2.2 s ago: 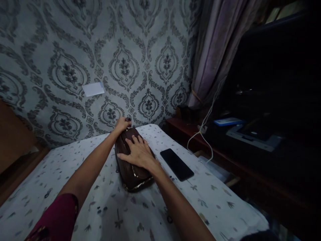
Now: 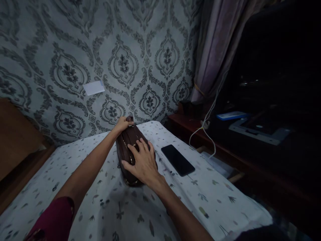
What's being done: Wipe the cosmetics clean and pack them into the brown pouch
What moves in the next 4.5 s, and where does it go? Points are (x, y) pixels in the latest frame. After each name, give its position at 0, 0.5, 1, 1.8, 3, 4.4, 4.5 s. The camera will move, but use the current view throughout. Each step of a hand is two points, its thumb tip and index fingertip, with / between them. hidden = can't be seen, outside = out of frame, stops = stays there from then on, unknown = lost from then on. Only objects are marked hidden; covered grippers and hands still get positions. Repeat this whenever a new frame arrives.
left hand: (135, 123)/(130, 125) (124, 126)/(120, 128) (122, 130)/(118, 133) (135, 125)/(130, 128) unknown
right hand: (123, 161)/(128, 145) (124, 161)/(129, 145) (124, 160)/(129, 145) (124, 161)/(133, 144) (124, 162)/(132, 145) (131, 162)/(138, 146) (132, 162)/(136, 147)

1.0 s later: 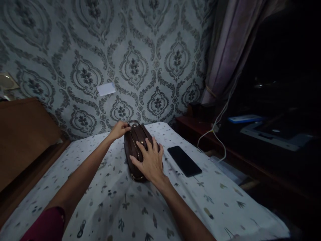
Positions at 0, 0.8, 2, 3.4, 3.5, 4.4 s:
left hand: (131, 128)/(127, 131) (143, 124)/(138, 127) unknown
right hand: (132, 155)/(137, 142) (132, 156)/(140, 142) (132, 157)/(139, 142) (138, 158)/(145, 143) (139, 158)/(144, 144) (139, 159)/(149, 144)

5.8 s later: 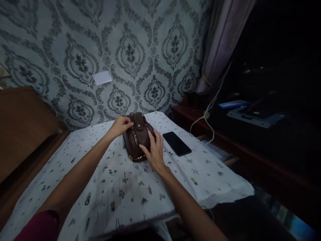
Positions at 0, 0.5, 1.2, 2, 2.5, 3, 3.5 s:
left hand: (133, 124)/(128, 127) (136, 129)/(131, 131) (145, 120)/(144, 122) (146, 126)/(147, 125) (134, 129)/(131, 134) (136, 136)/(135, 138) (150, 128)/(148, 129)
right hand: (141, 144)/(148, 130) (141, 143)/(150, 130) (147, 140)/(155, 132) (147, 139)/(155, 130) (140, 143)/(155, 129) (141, 143)/(155, 129) (149, 140)/(156, 130)

